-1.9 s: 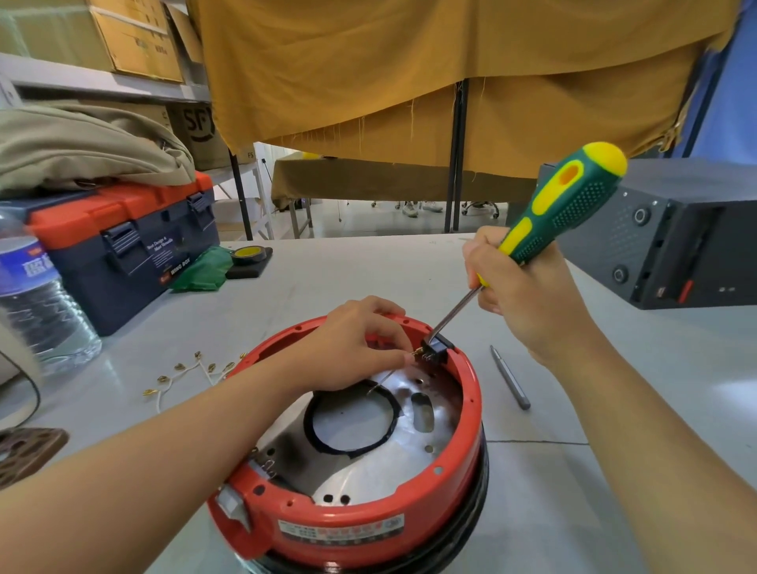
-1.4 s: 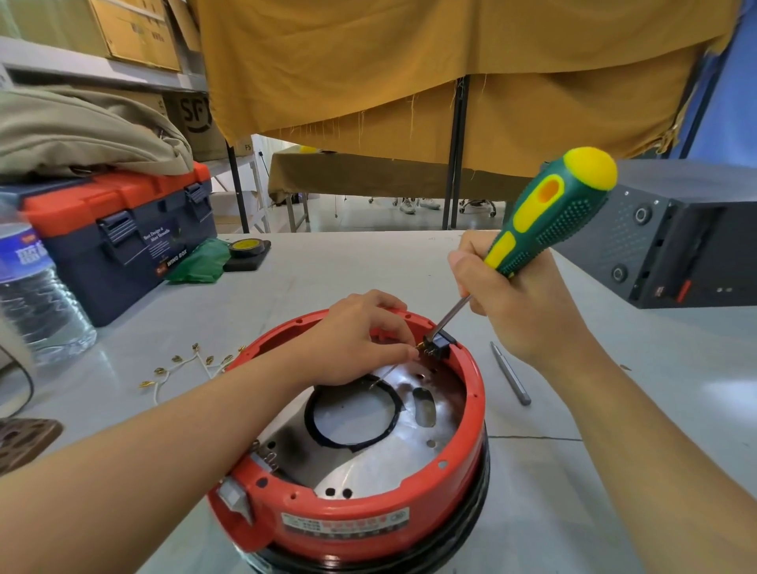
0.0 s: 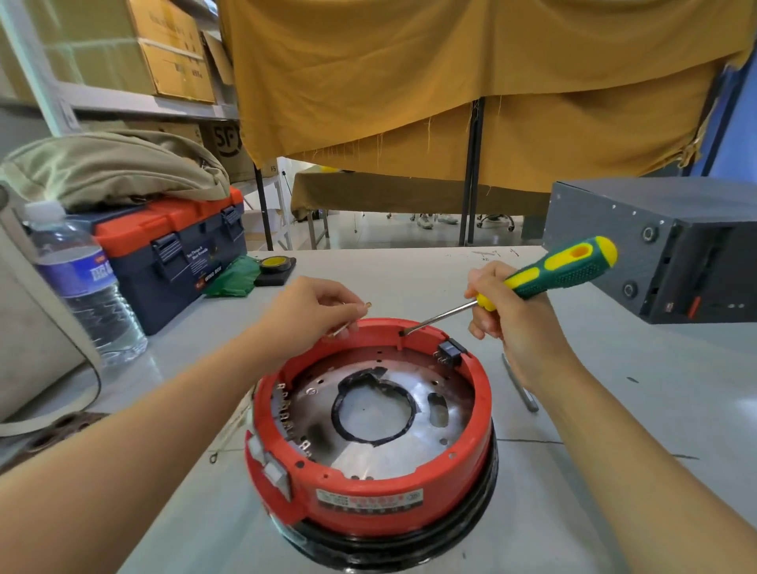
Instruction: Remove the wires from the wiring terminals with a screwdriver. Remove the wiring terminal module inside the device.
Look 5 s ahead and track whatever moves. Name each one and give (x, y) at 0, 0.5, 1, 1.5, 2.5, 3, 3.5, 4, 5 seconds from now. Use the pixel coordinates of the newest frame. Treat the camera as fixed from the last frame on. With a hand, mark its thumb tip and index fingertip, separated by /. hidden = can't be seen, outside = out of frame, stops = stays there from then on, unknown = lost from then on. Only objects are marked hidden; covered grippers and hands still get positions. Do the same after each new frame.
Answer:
green and yellow screwdriver: (516, 286) (472, 340) (516, 370) (521, 411) (534, 461) stops
round red cooker housing: (371, 432) (371, 432) (371, 432) (365, 436) (388, 447) (400, 460) (390, 467) (401, 465) (401, 467)
short white wire with brass terminals: (343, 328) (250, 376) (254, 392) hidden hidden hidden hidden hidden hidden
black power socket terminal module: (448, 353) (448, 353) (448, 353) (448, 353) (448, 353) (450, 350) (412, 347) (408, 348) (408, 327)
left hand: (367, 307)/(364, 313) (245, 362)/(260, 357) (257, 385)/(262, 385) (318, 344)/(325, 324) (356, 359)/(352, 326) (363, 356)/(358, 327) (388, 349)/(398, 331) (400, 356)/(394, 336) (400, 332)/(407, 310)
right hand: (464, 273)/(476, 299) (452, 328)/(454, 309) (491, 341)/(501, 329) (518, 406)/(485, 372) (500, 331)/(480, 328) (439, 356)/(433, 342) (407, 359)/(397, 326) (407, 357)/(411, 333) (403, 335)/(414, 314)

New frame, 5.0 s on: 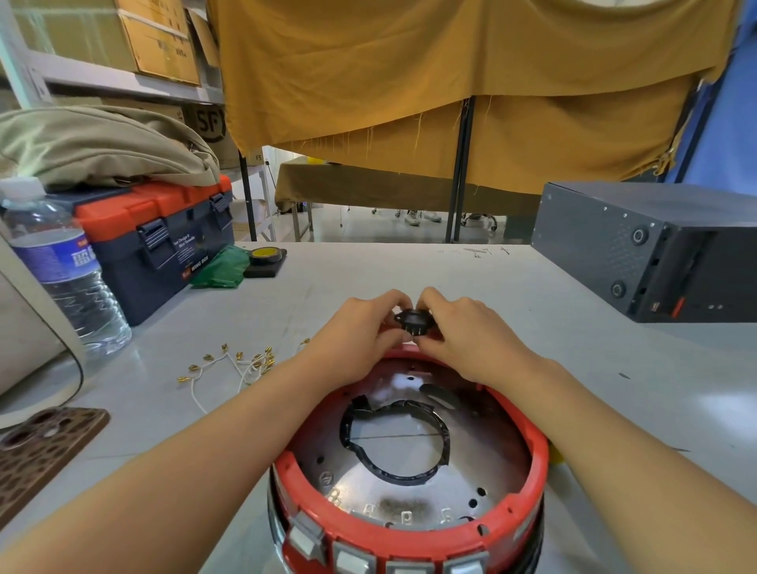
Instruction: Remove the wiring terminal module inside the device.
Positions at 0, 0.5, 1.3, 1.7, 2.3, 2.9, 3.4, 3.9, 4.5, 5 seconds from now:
round red cooker housing: (408, 464) (408, 464) (421, 456) (424, 458) (424, 453) (419, 456) (410, 456) (404, 429) (387, 487) (406, 478)
black power socket terminal module: (414, 321) (413, 321) (261, 327) (261, 340) stops
left hand: (406, 326)/(412, 304) (409, 313)/(401, 312) (262, 337)/(270, 312) (251, 345)/(266, 324) (239, 335)/(261, 321) (260, 321)/(273, 310) (343, 345)/(351, 333) (317, 371)/(301, 361) (339, 347)/(350, 336) (353, 355)/(350, 335)
right hand: (408, 330)/(419, 308) (400, 331)/(408, 301) (401, 334)/(398, 333) (402, 338)/(397, 334) (401, 338)/(398, 334) (405, 337)/(397, 335) (409, 335)/(426, 339) (453, 317)/(464, 323) (406, 356)/(409, 327) (431, 334)/(433, 330)

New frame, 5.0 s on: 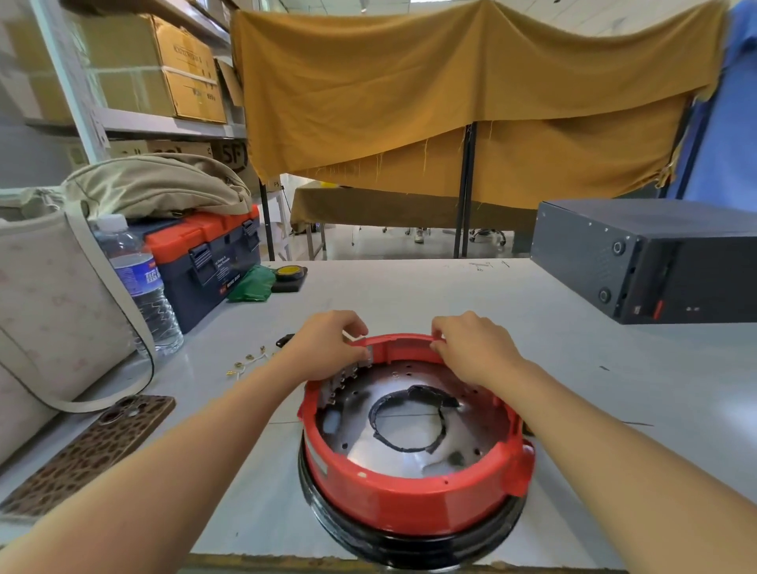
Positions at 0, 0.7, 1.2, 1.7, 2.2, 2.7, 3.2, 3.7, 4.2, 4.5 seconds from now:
gray square switch module: (335, 457) (335, 457) (417, 341) stops
left hand: (370, 349)/(368, 333) (384, 348)/(402, 328) (409, 340)/(411, 330) (420, 345)/(412, 332) (415, 342)/(417, 334) (413, 338)/(418, 334) (411, 335)/(414, 341) (410, 340)/(404, 333) stops
right hand: (434, 332)/(436, 329) (420, 342)/(413, 332) (423, 340)/(431, 331) (420, 343)/(426, 333) (419, 345)/(429, 342) (418, 342)/(430, 341) (422, 341)/(435, 340) (424, 340)/(434, 342) stops

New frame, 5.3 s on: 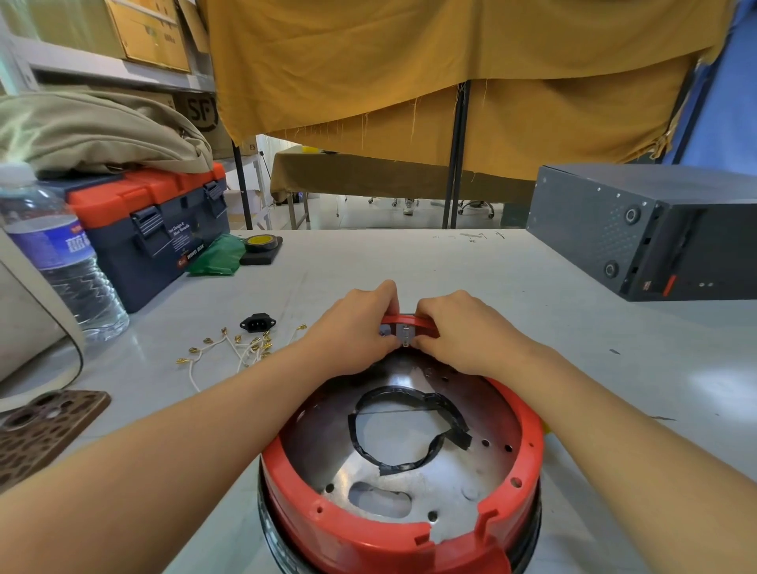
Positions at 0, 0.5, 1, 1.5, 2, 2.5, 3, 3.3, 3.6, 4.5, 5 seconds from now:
round red cooker housing: (401, 444) (401, 443) (399, 443) (400, 442) (400, 443) (400, 443) (416, 441) (419, 443) (422, 443) (421, 435) (414, 437)
gray square switch module: (406, 334) (405, 333) (405, 332) (405, 322) (402, 308) (387, 299) (280, 313) (241, 372) (252, 358) (301, 317) (299, 316)
left hand: (404, 335)/(393, 313) (402, 334)/(391, 313) (398, 329)/(391, 311) (411, 335)/(400, 305) (407, 312)/(410, 293) (392, 297)/(391, 280) (290, 315)/(294, 292) (238, 375)/(249, 357) (250, 358)/(256, 336) (292, 312)/(301, 307) (334, 282)/(341, 287)
right hand: (409, 333)/(423, 328) (408, 338)/(421, 329) (408, 330)/(421, 329) (411, 334)/(419, 328) (412, 330)/(417, 324) (405, 324)/(388, 284) (399, 315)/(409, 327) (397, 316)/(404, 328) (398, 316)/(402, 327) (397, 313)/(408, 328) (398, 315)/(391, 310)

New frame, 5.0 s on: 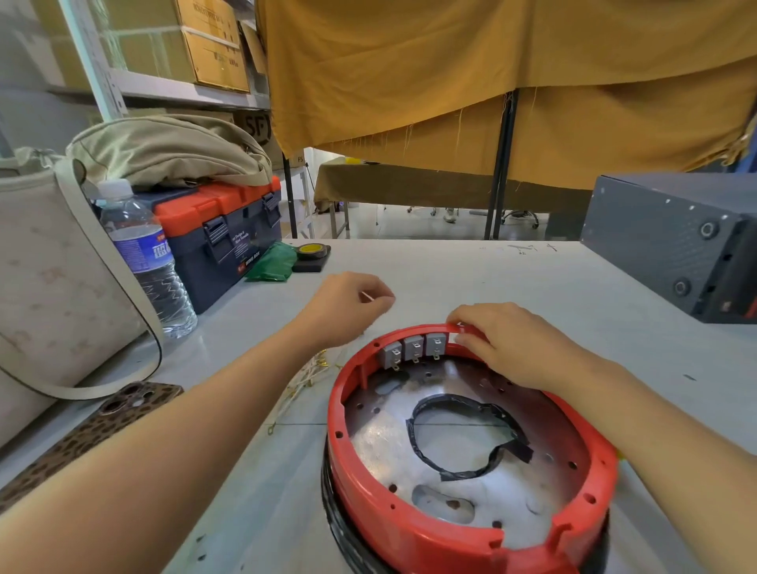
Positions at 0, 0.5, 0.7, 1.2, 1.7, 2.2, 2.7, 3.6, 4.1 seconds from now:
round red cooker housing: (468, 452) (458, 449) (456, 446) (459, 444) (457, 446) stops
gray square switch module: (435, 344) (435, 344) (446, 344) stops
left hand: (390, 293)/(396, 298) (430, 332)/(440, 322) (441, 329)/(451, 323) (440, 328)/(443, 319) (449, 334)/(438, 322) (445, 331)/(438, 323) (441, 327)/(438, 321) (444, 327)/(439, 320) (450, 338)/(438, 320)
right hand: (454, 328)/(446, 322) (465, 328)/(460, 326) (454, 319)/(464, 322) (453, 333)/(460, 322) (452, 334)/(464, 325) (454, 332)/(466, 325) (456, 327)/(466, 327) (458, 329)/(468, 329) (453, 341)/(461, 334)

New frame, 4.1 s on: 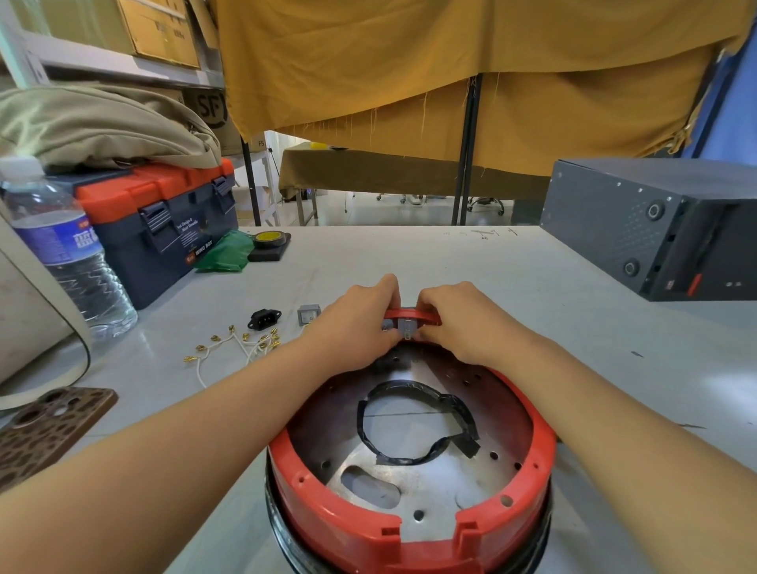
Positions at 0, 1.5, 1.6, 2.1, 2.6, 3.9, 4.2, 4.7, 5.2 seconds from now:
gray square switch module: (407, 327) (406, 317) (406, 313) (401, 300) (378, 284) (338, 312) (338, 313) hidden hidden
left hand: (407, 326)/(394, 307) (405, 313)/(402, 295) (401, 308)/(406, 294) (392, 290)/(394, 290) (387, 286)/(390, 268) (334, 289)/(336, 290) (360, 287)/(363, 295) (389, 316)/(396, 308) (406, 312)/(415, 307)
right hand: (410, 328)/(418, 321) (414, 324)/(420, 319) (416, 324)/(420, 320) (412, 325)/(400, 307) (411, 322)/(399, 290) (403, 313)/(411, 323) (393, 304)/(409, 329) (417, 309)/(422, 314) (421, 303)/(427, 306)

